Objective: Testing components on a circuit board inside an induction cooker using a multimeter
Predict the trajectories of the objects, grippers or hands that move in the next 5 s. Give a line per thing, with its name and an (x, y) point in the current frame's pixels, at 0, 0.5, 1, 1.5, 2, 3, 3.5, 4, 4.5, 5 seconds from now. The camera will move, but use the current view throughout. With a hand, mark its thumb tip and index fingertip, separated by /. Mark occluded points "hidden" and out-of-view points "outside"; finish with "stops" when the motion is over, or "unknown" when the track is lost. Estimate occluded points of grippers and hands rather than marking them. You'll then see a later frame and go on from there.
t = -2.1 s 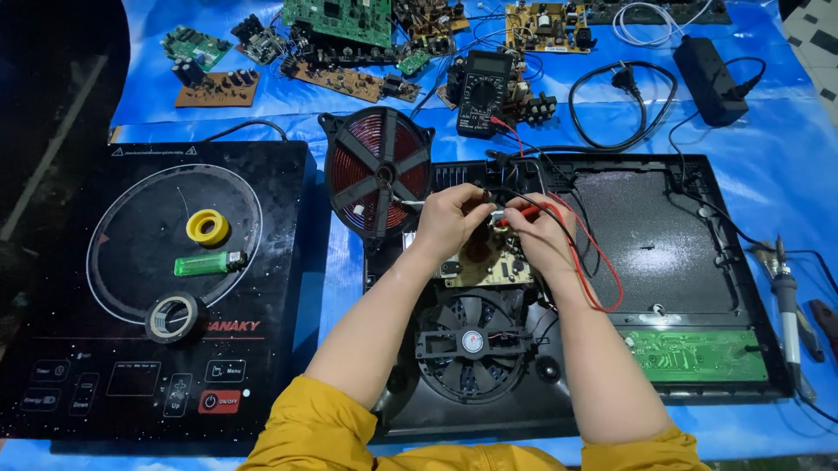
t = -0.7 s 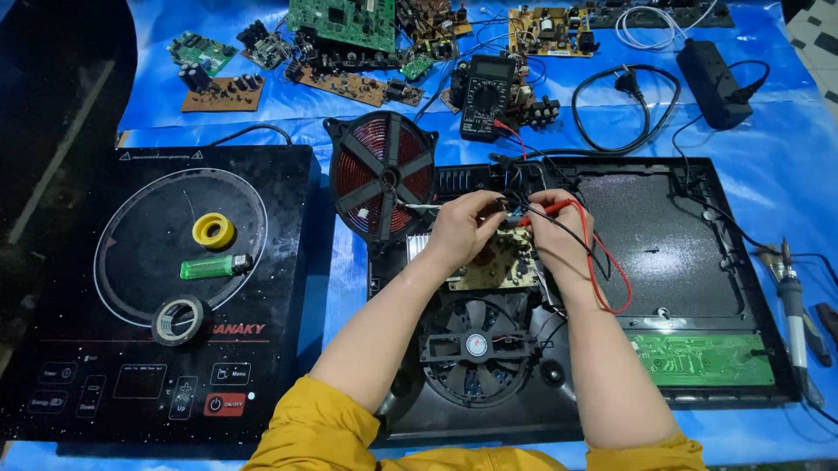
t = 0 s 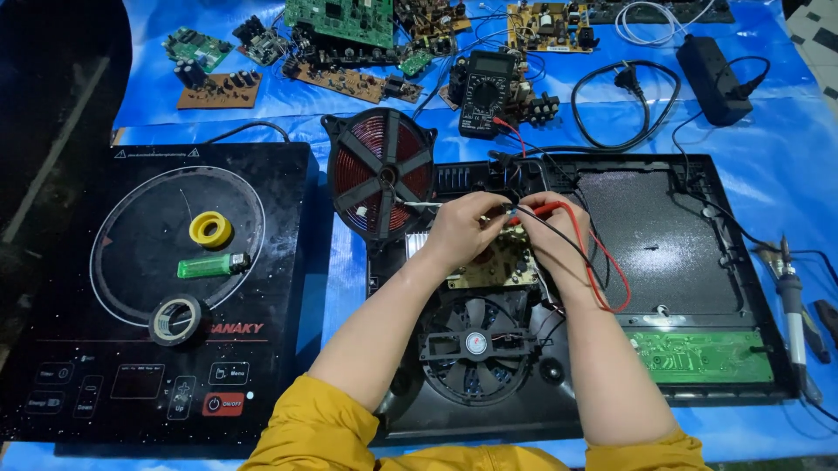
right hand: (522, 209)/(521, 201) (520, 211)/(517, 204) (525, 210)/(521, 201) (530, 207)/(523, 199) (527, 208)/(522, 202) (534, 207)/(527, 199) stops

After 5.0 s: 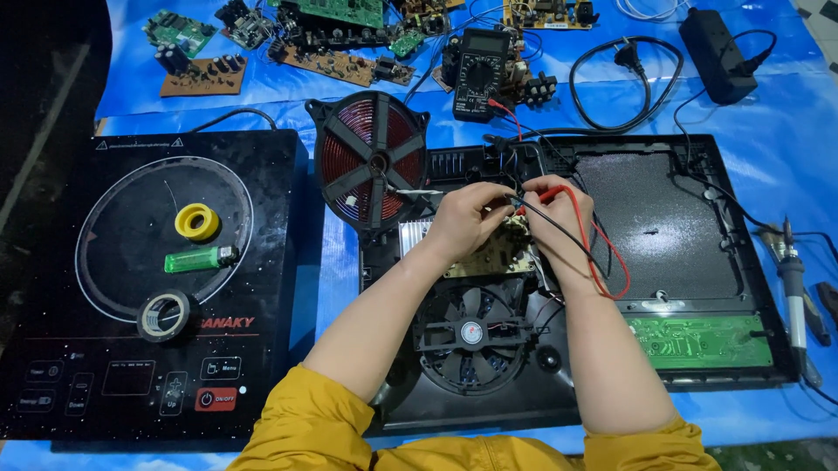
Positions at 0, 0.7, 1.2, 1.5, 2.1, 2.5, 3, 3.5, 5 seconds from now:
black multimeter probe: (503, 200) (500, 196) (500, 196) (498, 194) (495, 184) (497, 187) stops
right hand: (534, 194)/(525, 185) (531, 196)/(522, 187) (531, 195)/(522, 186) (532, 193)/(522, 184) (533, 194)/(526, 186) (524, 199)/(517, 192) (515, 200)/(513, 190) (515, 200)/(511, 191) (525, 193)/(518, 187)

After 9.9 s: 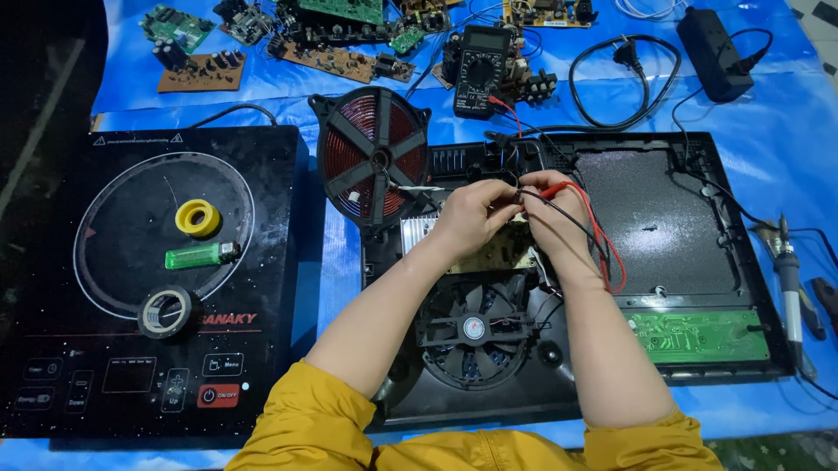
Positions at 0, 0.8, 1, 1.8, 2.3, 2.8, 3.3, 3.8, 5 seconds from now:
red multimeter probe: (546, 195) (527, 205) (536, 204) (532, 201) (533, 202) (538, 201) (550, 199) (546, 201) (543, 202)
black multimeter probe: (511, 195) (501, 189) (523, 185) (522, 189) (523, 190) (528, 189) (533, 180) (519, 184) (509, 191)
left hand: (515, 204)/(516, 191) (508, 194)/(505, 182) (541, 204)/(541, 185) (468, 219)/(472, 219) (431, 210)/(434, 215) (491, 280)/(490, 286) (521, 194)/(533, 162) (510, 200)/(520, 169) (507, 205)/(509, 194)
right hand: (532, 191)/(524, 182) (506, 197)/(504, 192) (504, 190)/(508, 189) (505, 196)/(505, 184) (506, 196)/(503, 184) (508, 193)/(508, 182) (525, 182)/(521, 189) (529, 175)/(524, 186) (525, 182)/(517, 183)

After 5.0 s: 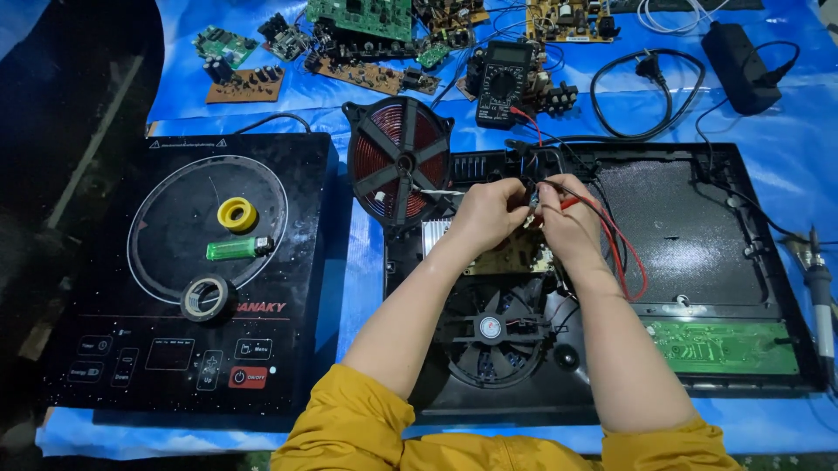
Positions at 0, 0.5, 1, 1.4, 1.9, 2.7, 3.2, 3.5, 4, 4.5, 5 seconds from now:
right hand: (542, 187)/(535, 189) (542, 189)/(536, 190) (541, 187)/(536, 189) (543, 186)/(536, 189) (542, 187)/(535, 192) (544, 186)/(538, 189) (551, 181)/(543, 187) (551, 182)/(542, 187) (563, 180)/(553, 183) stops

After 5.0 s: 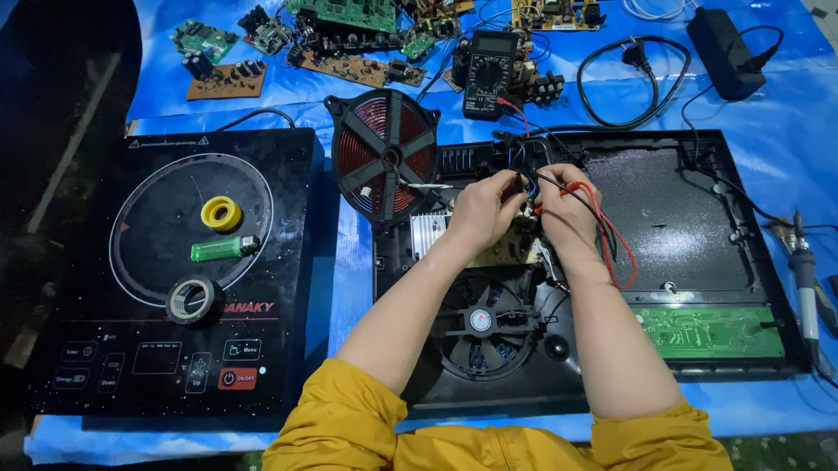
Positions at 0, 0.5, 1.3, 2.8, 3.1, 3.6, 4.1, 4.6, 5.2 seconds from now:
black multimeter probe: (519, 184) (522, 186) (528, 186) (537, 205) (536, 204) (531, 200) (528, 202) (523, 200) (521, 192)
left hand: (520, 194)/(524, 180) (523, 194)/(527, 182) (530, 193)/(532, 187) (540, 215)/(547, 199) (539, 215)/(545, 198) (538, 213)/(539, 201) (533, 216)/(534, 202) (522, 209)/(515, 209) (520, 209)/(521, 206)

